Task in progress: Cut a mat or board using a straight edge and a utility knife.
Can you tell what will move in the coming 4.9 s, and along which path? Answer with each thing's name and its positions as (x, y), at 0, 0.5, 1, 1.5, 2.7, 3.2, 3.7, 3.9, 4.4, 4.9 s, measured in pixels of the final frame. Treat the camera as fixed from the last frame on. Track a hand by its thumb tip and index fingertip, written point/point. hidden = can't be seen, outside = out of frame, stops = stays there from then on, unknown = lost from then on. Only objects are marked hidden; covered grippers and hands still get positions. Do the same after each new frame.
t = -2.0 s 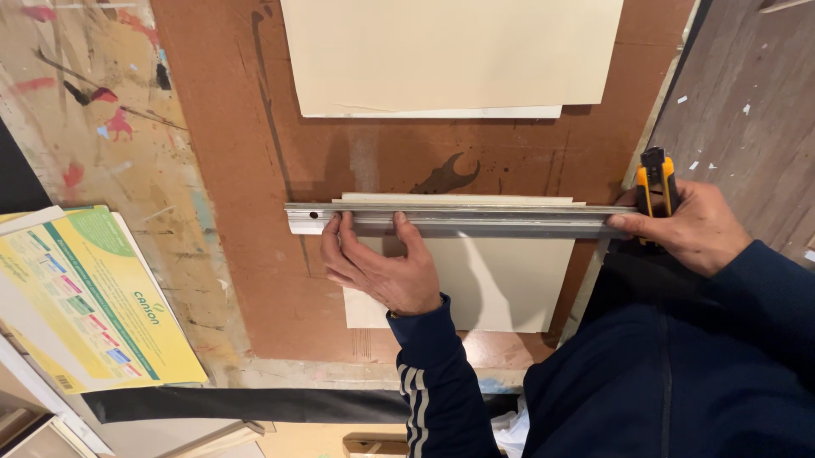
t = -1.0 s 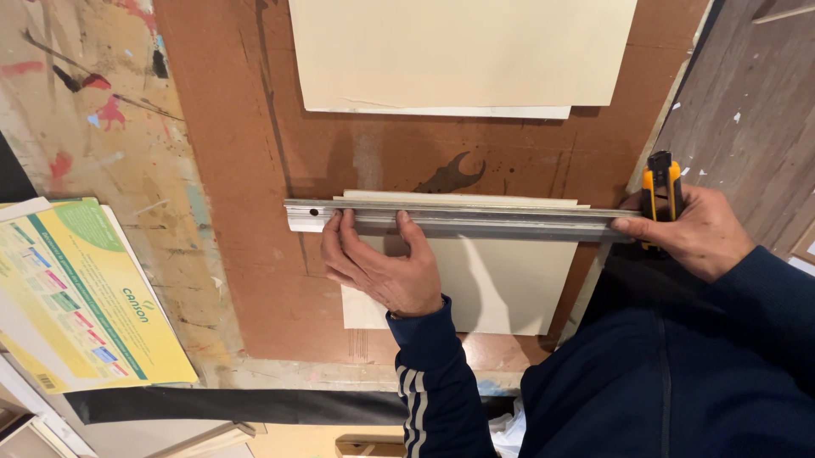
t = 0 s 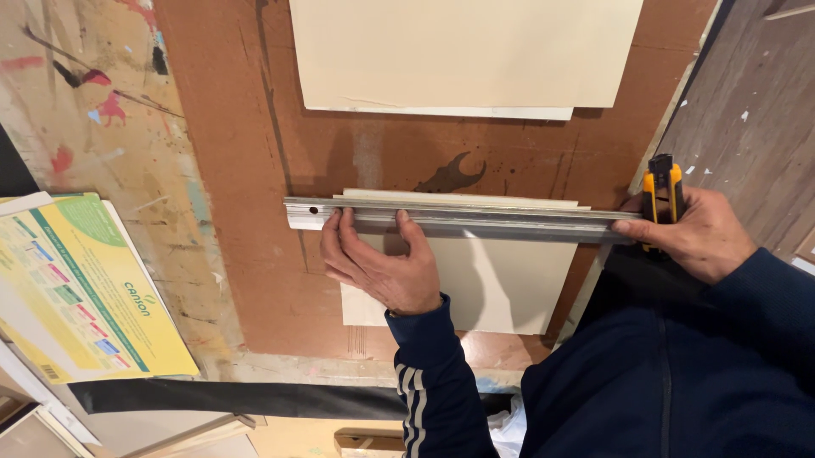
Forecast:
yellow and black utility knife: (663, 197) (665, 195) (676, 193) (780, 147) outside (763, 136) outside outside hidden outside
left hand: (401, 215)/(348, 211) (399, 214)/(346, 212) (404, 212)/(348, 211) (457, 223)/(406, 219) (533, 216)/(484, 216) (535, 213)/(479, 212) (542, 216)/(485, 217) (550, 213)/(483, 216) (542, 215)/(483, 212) outside
right hand: (625, 227)/(634, 219) (627, 224)/(639, 218) (636, 220)/(641, 216) (761, 146)/(748, 146) outside (787, 125)/(763, 141) outside outside unknown

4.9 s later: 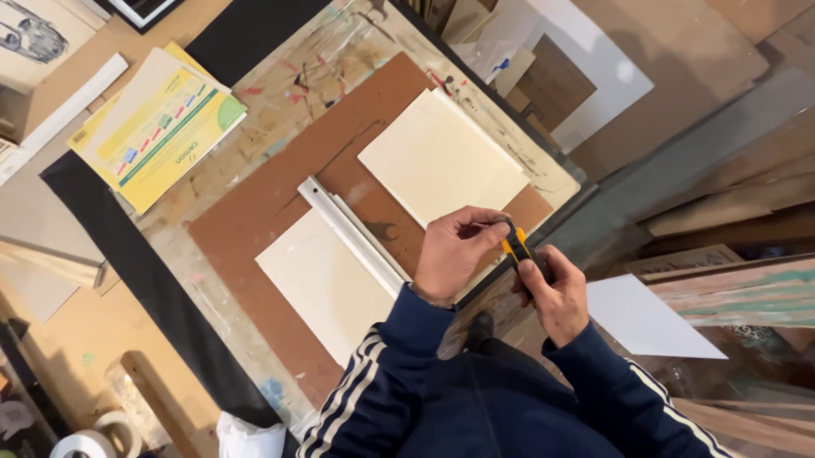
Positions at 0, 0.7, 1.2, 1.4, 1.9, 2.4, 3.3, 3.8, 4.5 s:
yellow and black utility knife: (523, 254) (503, 265) (494, 269) (479, 279) (407, 366) (307, 402) (280, 404) (305, 385) (391, 381)
left hand: (502, 229)/(506, 217) (482, 238)/(468, 233) (469, 244)/(456, 235) (442, 253)/(442, 252) (306, 394)/(310, 391) (244, 436)/(229, 422) (234, 425)/(196, 408) (233, 421)/(196, 405) (328, 374)/(307, 344)
right hand: (524, 263)/(525, 272) (506, 273)/(505, 283) (496, 276)/(497, 289) (487, 289)/(490, 298) (408, 373)/(414, 371) (298, 398)/(307, 402) (273, 402)/(283, 404) (302, 386)/(308, 389) (392, 381)/(395, 386)

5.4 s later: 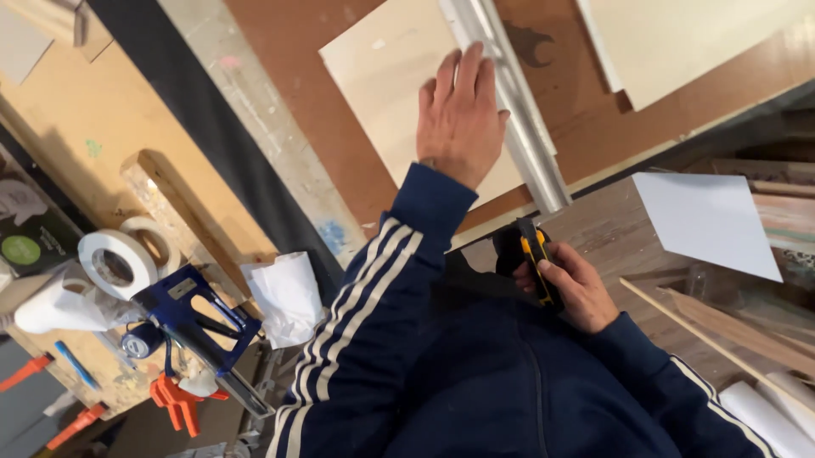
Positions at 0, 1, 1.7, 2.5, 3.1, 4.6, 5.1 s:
yellow and black utility knife: (536, 258) (551, 22) outside (510, 10) (546, 69) (594, 179) (621, 184)
left hand: (503, 116)/(485, 63) (534, 137)/(486, 20) (542, 141)/(506, 15) (539, 143)/(505, 18) (538, 136)/(483, 16) stops
right hand: (542, 266)/(529, 258) (554, 58)/outside (505, 14)/outside (520, 36)/outside (559, 105)/(547, 59) (609, 221)/(598, 174) (632, 222)/(623, 175)

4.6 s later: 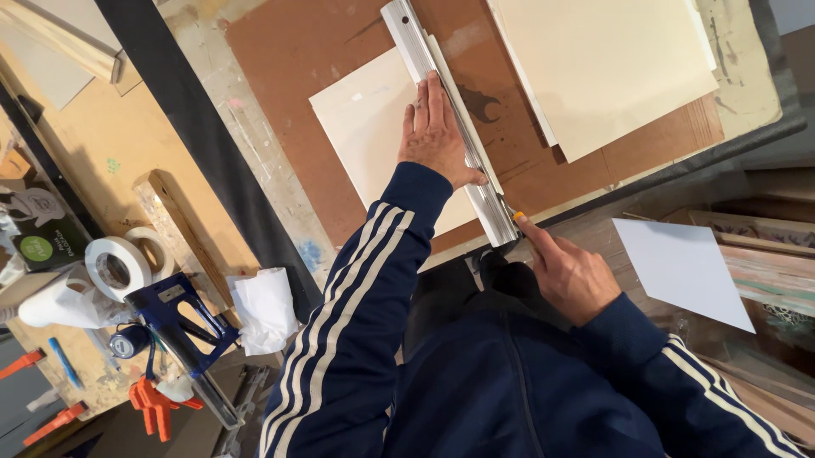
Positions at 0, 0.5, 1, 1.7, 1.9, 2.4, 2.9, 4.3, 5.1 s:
yellow and black utility knife: (521, 221) (538, 226) (456, 80) (441, 68) (443, 69) (484, 150) (508, 196) (527, 218) (516, 208)
left hand: (487, 186)/(436, 87) (484, 186)/(434, 89) (481, 186)/(445, 86) (484, 188)/(451, 86) (483, 189)/(451, 87) (483, 182)/(435, 87) (483, 181)/(435, 86) (488, 182)/(440, 95) (460, 192)/(441, 154)
right hand: (534, 257)/(523, 217) (548, 259)/(538, 219) (463, 109)/(455, 62) (448, 89)/(439, 51) (451, 94)/(441, 52) (498, 176)/(486, 139) (521, 227)/(510, 189) (520, 239)/(541, 224) (506, 228)/(532, 212)

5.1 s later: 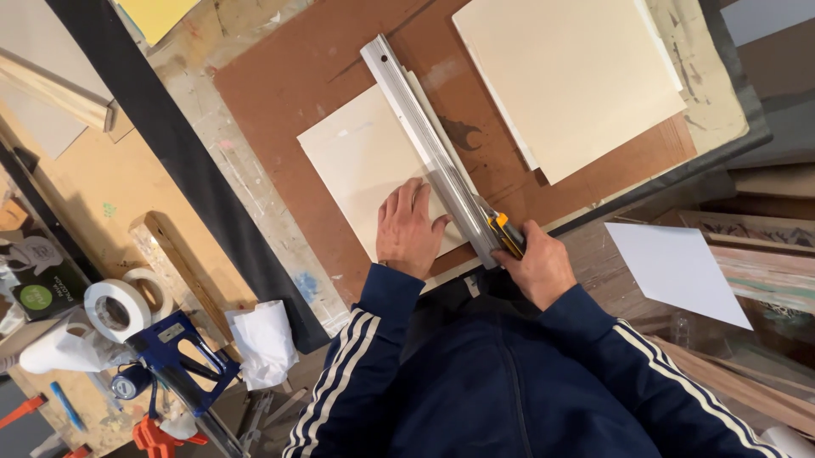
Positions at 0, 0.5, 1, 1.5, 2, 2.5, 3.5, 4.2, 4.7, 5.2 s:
long aluminum straight edge: (430, 150) (430, 150) (430, 150) (428, 150) (312, 201) (300, 229) stops
yellow and black utility knife: (503, 230) (501, 231) (503, 231) (512, 232) (475, 269) (528, 255) (547, 256) stops
left hand: (448, 219)/(427, 185) (448, 220)/(428, 186) (446, 220)/(428, 186) (443, 217)/(426, 186) (342, 226)/(332, 217) (328, 247)/(301, 230) (449, 248)/(445, 245) (437, 217)/(433, 215) (432, 215)/(429, 213) (453, 237)/(464, 208)
right hand: (495, 251)/(519, 233) (494, 251)/(519, 238) (495, 251)/(520, 236) (495, 254)/(511, 237) (471, 293)/(479, 270) (513, 279)/(523, 268) (530, 282)/(539, 270) stops

